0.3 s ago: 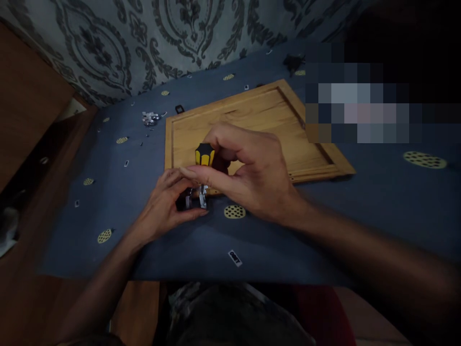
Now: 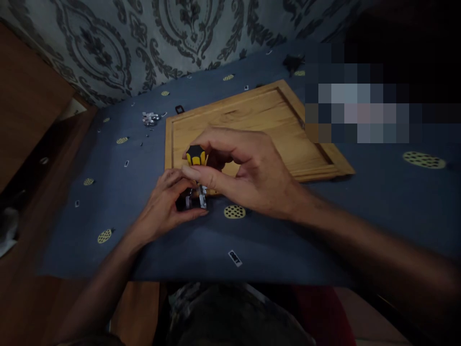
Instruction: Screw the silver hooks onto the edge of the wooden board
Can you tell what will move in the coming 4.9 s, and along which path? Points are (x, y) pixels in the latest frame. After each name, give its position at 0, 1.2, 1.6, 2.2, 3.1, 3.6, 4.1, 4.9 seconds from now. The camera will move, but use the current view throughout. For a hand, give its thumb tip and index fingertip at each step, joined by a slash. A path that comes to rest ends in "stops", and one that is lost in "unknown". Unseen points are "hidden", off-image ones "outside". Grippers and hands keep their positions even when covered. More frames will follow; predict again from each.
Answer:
yellow and black screwdriver: (197, 161) hidden (202, 163) (196, 167) (200, 170) (203, 173) (202, 177) (194, 176)

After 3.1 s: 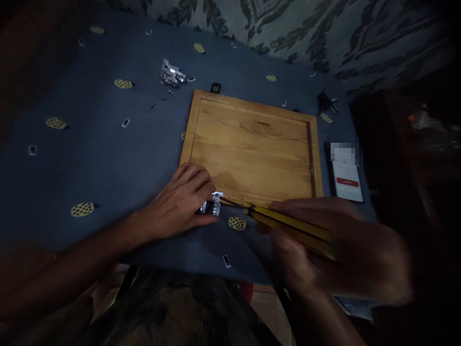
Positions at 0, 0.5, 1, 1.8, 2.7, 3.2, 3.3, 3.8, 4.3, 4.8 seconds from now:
yellow and black screwdriver: (275, 211) (280, 217) (267, 214) (264, 213) (265, 215) (261, 211) (259, 209) (292, 225) (269, 214) (263, 213)

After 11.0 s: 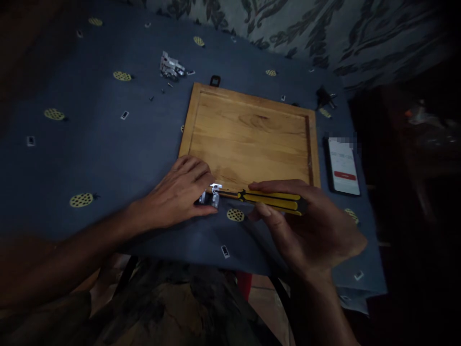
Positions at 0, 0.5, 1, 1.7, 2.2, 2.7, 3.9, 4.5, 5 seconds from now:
yellow and black screwdriver: (262, 198) (257, 195) (298, 204) (270, 200) (262, 200) (312, 202) (265, 196) (262, 189) (258, 189)
right hand: (250, 202)/(255, 186) (245, 198)/(248, 186) (285, 207)/(303, 190) (256, 200)/(266, 190) (242, 202)/(250, 194) (293, 203)/(306, 189) (253, 199)/(254, 190) (249, 195)/(250, 183) (241, 190)/(246, 186)

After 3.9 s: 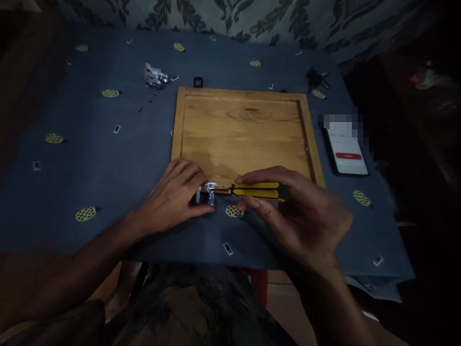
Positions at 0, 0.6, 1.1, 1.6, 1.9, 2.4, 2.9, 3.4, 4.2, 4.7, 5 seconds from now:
yellow and black screwdriver: (249, 189) (245, 183) (242, 184) (319, 172) (269, 189) (264, 184) (256, 182) (248, 181) (271, 194) (263, 192) (256, 194)
right hand: (239, 193)/(237, 184) (234, 190)/(232, 178) (226, 186)/(229, 182) (294, 171)/(301, 158) (256, 188)/(265, 180) (251, 184)/(258, 177) (246, 182)/(250, 176) (232, 181)/(238, 180) (256, 195)/(269, 185) (250, 193)/(261, 183) (240, 198)/(243, 188)

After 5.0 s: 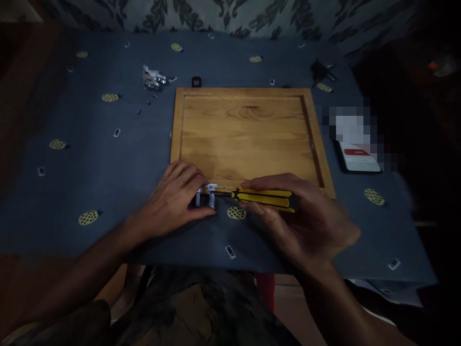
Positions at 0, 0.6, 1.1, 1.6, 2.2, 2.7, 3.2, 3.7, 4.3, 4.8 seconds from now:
yellow and black screwdriver: (256, 197) (244, 188) (273, 189) (265, 190) (259, 145) (238, 139) (236, 143) (232, 144) (231, 144) (228, 146)
left hand: (217, 208)/(208, 188) (216, 208)/(206, 190) (216, 208)/(206, 188) (215, 206)/(208, 190) (187, 169)/(184, 158) (144, 137)/(145, 135) (153, 138)/(151, 132) (147, 83)/(142, 75) (160, 84)/(154, 70) (165, 80)/(162, 91)
right hand: (239, 201)/(241, 191) (230, 197)/(225, 189) (259, 191)/(268, 179) (256, 191)/(259, 179) (267, 137)/(270, 139) (241, 127)/(250, 126) (257, 128)/(257, 126) (255, 132)/(251, 130) (252, 133)/(248, 135) (247, 134)/(246, 131)

